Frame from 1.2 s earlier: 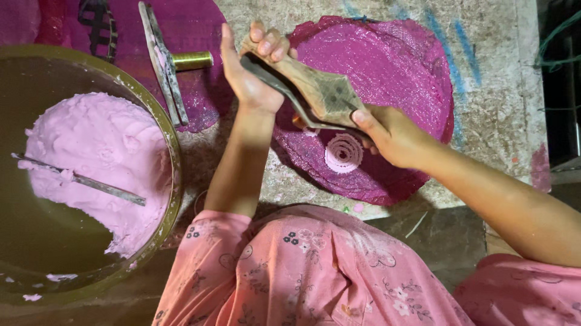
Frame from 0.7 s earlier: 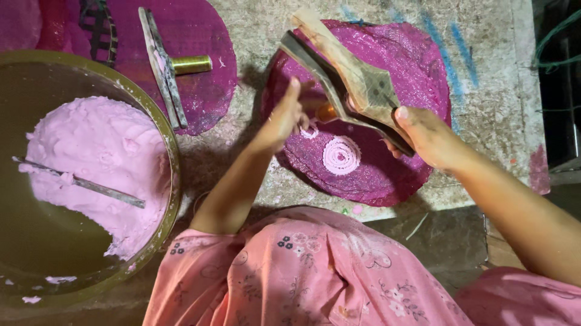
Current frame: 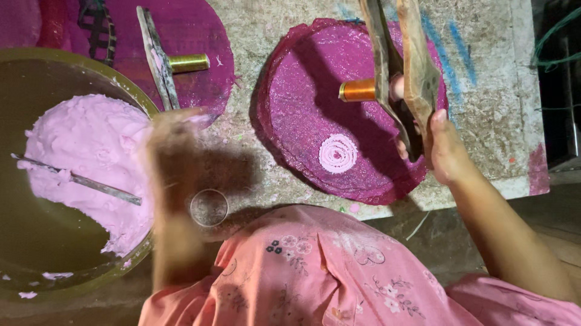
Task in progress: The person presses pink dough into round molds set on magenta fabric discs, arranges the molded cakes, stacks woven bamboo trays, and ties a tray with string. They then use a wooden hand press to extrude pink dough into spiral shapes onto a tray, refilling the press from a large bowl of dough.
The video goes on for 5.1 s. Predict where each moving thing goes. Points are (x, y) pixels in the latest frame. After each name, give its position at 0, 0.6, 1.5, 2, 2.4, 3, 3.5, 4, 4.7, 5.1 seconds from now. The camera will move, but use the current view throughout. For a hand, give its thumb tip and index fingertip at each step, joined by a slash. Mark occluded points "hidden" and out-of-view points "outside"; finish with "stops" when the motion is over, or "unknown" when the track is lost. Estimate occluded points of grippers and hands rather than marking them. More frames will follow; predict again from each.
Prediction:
wooden hand press with orange nozzle: (402, 83) (329, 108) (335, 107) (314, 108) (337, 83) (338, 118) (333, 70) (306, 113) (383, 95) (393, 87)
left hand: (191, 119)/(203, 115) (240, 52)/(272, 65) (239, 53)/(273, 65) (218, 46)/(253, 61) (251, 19)/(280, 34) (247, 59)/(276, 72) (248, 2)/(275, 20) (216, 52)/(247, 68) (312, 45)/(345, 46) (343, 121)/(350, 111)
right hand: (443, 109)/(398, 119) (372, 118)/(371, 147) (381, 115)/(385, 141) (363, 119)/(366, 147) (378, 93)/(376, 111) (386, 127)/(392, 159) (375, 84)/(376, 100) (355, 125)/(361, 151) (432, 122)/(436, 151) (438, 112)/(434, 141)

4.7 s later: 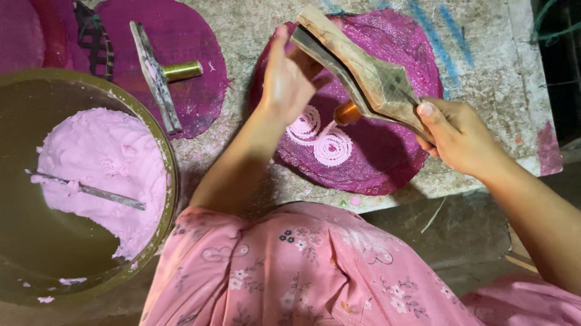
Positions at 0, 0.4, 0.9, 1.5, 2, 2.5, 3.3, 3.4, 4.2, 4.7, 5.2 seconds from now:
wooden hand press with orange nozzle: (370, 83) (381, 74) (411, 68) (417, 85) (442, 97) (436, 99) (443, 100) (448, 102) (288, 186) (140, 320) (57, 244)
short strand of pink dough: hidden (333, 118) (339, 95) (314, 85) hidden hidden (302, 80) (248, 71) hidden hidden hidden
left hand: (295, 40)/(329, 38) (337, 114)/(343, 104) (338, 96)/(343, 88) (312, 105)/(327, 98) (325, 109)/(324, 103) (312, 97)/(312, 90) (290, 88)/(298, 77) (233, 96)/(237, 78) (292, 212)/(276, 148) (140, 310)/(150, 269) (34, 265)/(71, 239)
right hand: (421, 105)/(429, 135) (427, 95)/(428, 125) (451, 95)/(430, 123) (452, 121)/(410, 134) (467, 138)/(425, 141) (460, 138)/(419, 139) (464, 144)/(423, 147) (469, 147)/(429, 146) (349, 215)/(365, 187) outside/(207, 293) (104, 181)/(67, 178)

